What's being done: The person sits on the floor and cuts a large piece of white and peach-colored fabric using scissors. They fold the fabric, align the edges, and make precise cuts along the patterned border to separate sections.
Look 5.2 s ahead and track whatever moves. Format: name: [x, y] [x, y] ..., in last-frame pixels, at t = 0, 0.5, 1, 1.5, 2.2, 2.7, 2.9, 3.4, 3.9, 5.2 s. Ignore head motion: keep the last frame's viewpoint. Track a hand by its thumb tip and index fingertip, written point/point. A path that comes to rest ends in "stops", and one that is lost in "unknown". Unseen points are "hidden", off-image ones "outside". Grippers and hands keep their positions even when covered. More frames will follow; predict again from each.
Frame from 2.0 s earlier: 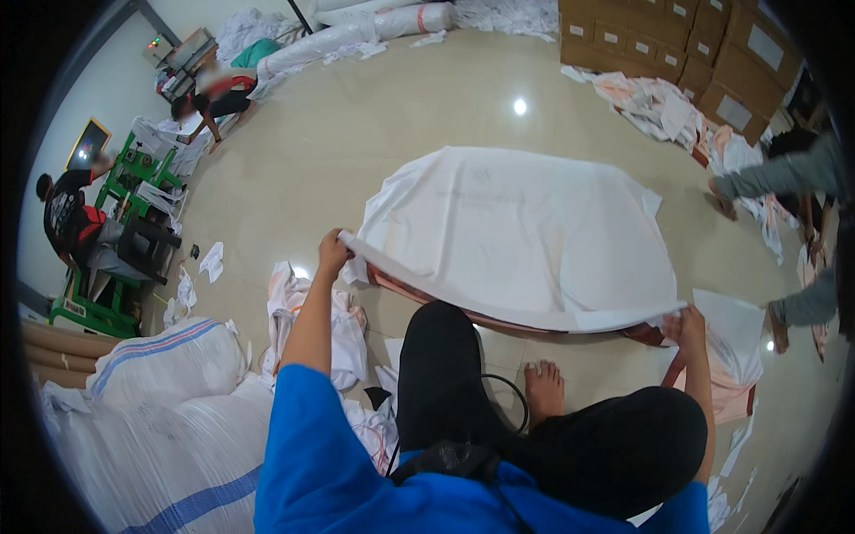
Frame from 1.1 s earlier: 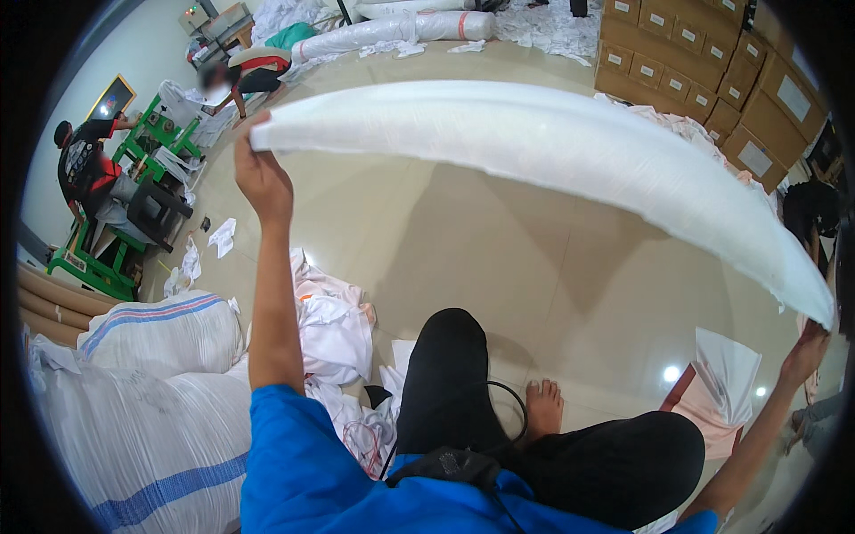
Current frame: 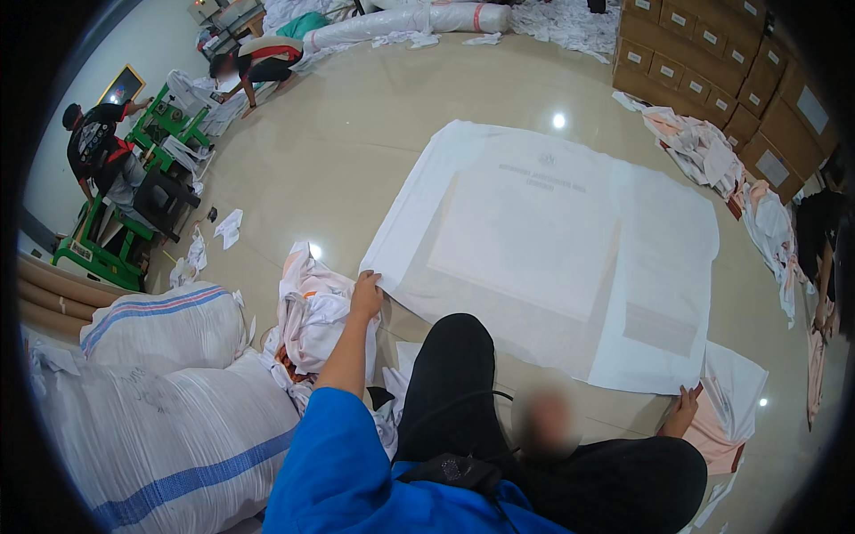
large white and peach printed fabric: [554, 247] [556, 249] [555, 246] [554, 248] [558, 246] [572, 260] [576, 260] [576, 264] [575, 298] [587, 273]
left hand: [378, 286]/[378, 275] [406, 301]/[385, 299] [409, 297]/[406, 301] [405, 312]/[410, 298] [398, 273]/[398, 265] [390, 274]/[392, 272] [387, 282]/[390, 277] [382, 299]/[387, 295] [356, 317]/[356, 316] [477, 266]/[477, 257]
right hand: [679, 399]/[684, 387] [666, 407]/[672, 396] [661, 392]/[667, 379] [662, 392]/[669, 378] [670, 398]/[674, 387] [669, 396]/[673, 388] [672, 395]/[675, 388] [676, 399]/[679, 395] [677, 444]/[685, 433] [691, 334]/[701, 329]

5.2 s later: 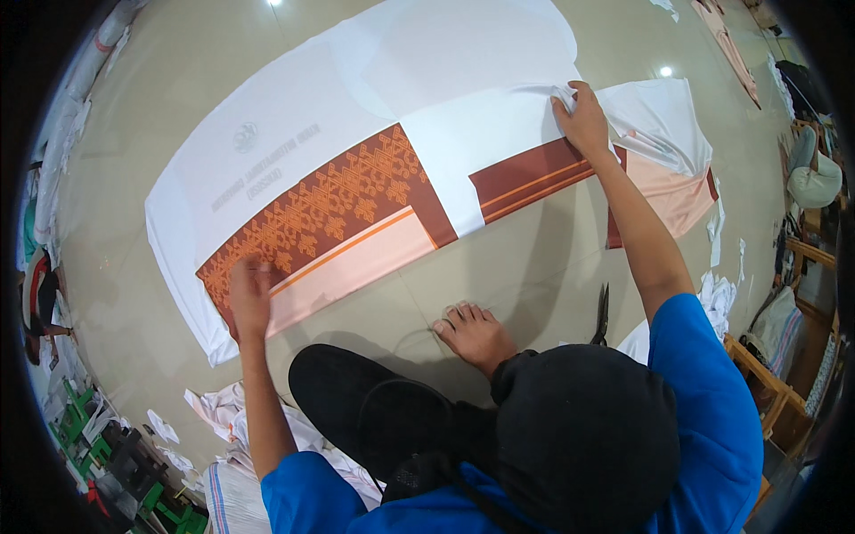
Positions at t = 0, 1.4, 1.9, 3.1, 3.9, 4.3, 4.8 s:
large white and peach printed fabric: [374, 133] [388, 151] [385, 154] [385, 180] stops
black tailor scissors: [603, 315] [603, 315] [603, 315] [599, 299] [554, 280] [545, 282] [491, 283]
left hand: [267, 269]/[258, 258] [404, 270]/[398, 262] [406, 224]/[374, 188] unknown
right hand: [562, 95]/[572, 82] [609, 135]/[621, 120] [599, 168]/[611, 152] [454, 327]/[441, 314] [544, 327]/[555, 328] [536, 324]/[546, 327] [512, 298]/[508, 326]

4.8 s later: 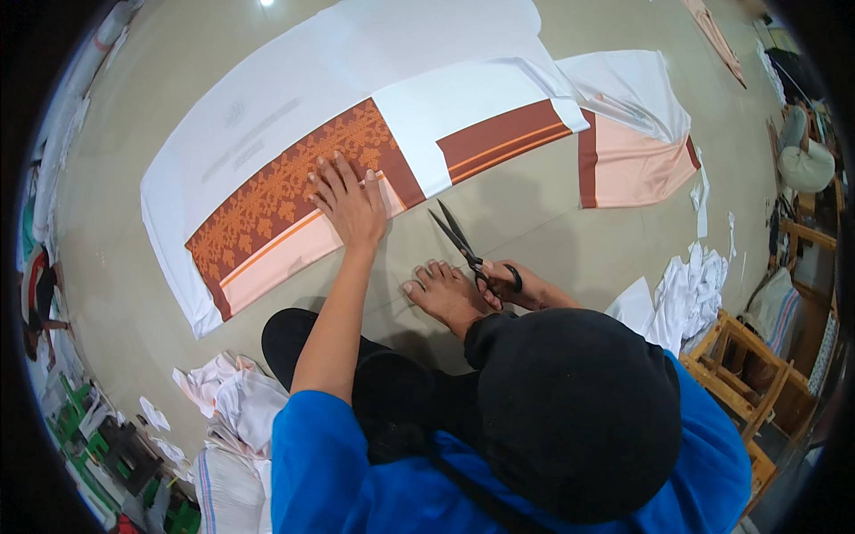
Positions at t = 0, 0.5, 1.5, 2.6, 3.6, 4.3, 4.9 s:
black tailor scissors: [468, 251] [456, 244] [458, 242] [455, 240] [452, 232] stops
right hand: [484, 259]/[483, 289] [456, 258]/[466, 276] [452, 265]/[467, 283] [453, 267]/[462, 280] [451, 260]/[462, 275] stops

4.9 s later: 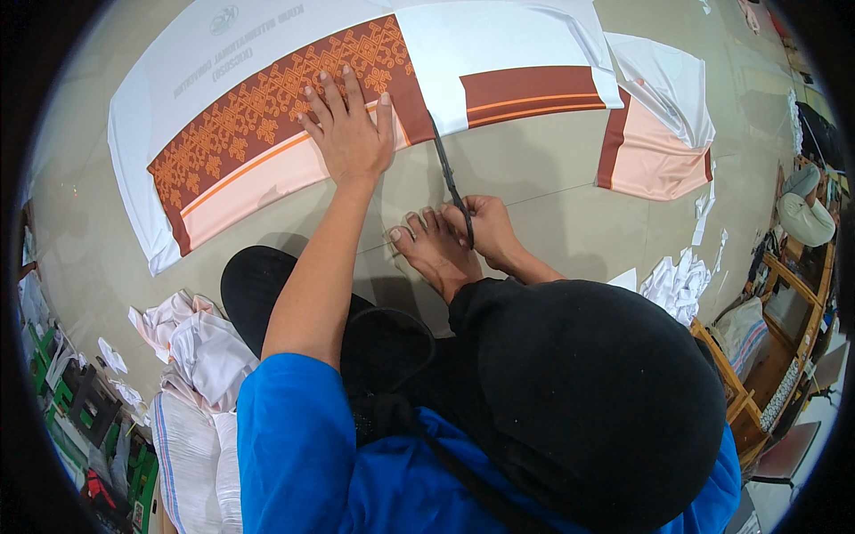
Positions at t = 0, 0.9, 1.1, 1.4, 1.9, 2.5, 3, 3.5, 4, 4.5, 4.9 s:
black tailor scissors: [449, 176] [445, 164] [445, 159] [442, 150] [440, 146] [436, 140] [433, 124] [432, 122] [429, 110] [430, 110] [427, 99]
right hand: [445, 211]/[455, 228] [439, 197]/[450, 215] [439, 191]/[450, 210] [435, 181]/[447, 200] [433, 177]/[445, 198] [426, 168]/[438, 186] [424, 152]/[437, 170] [424, 151]/[435, 167] [419, 136]/[437, 157] [420, 138]/[435, 156] [416, 124]/[436, 147]

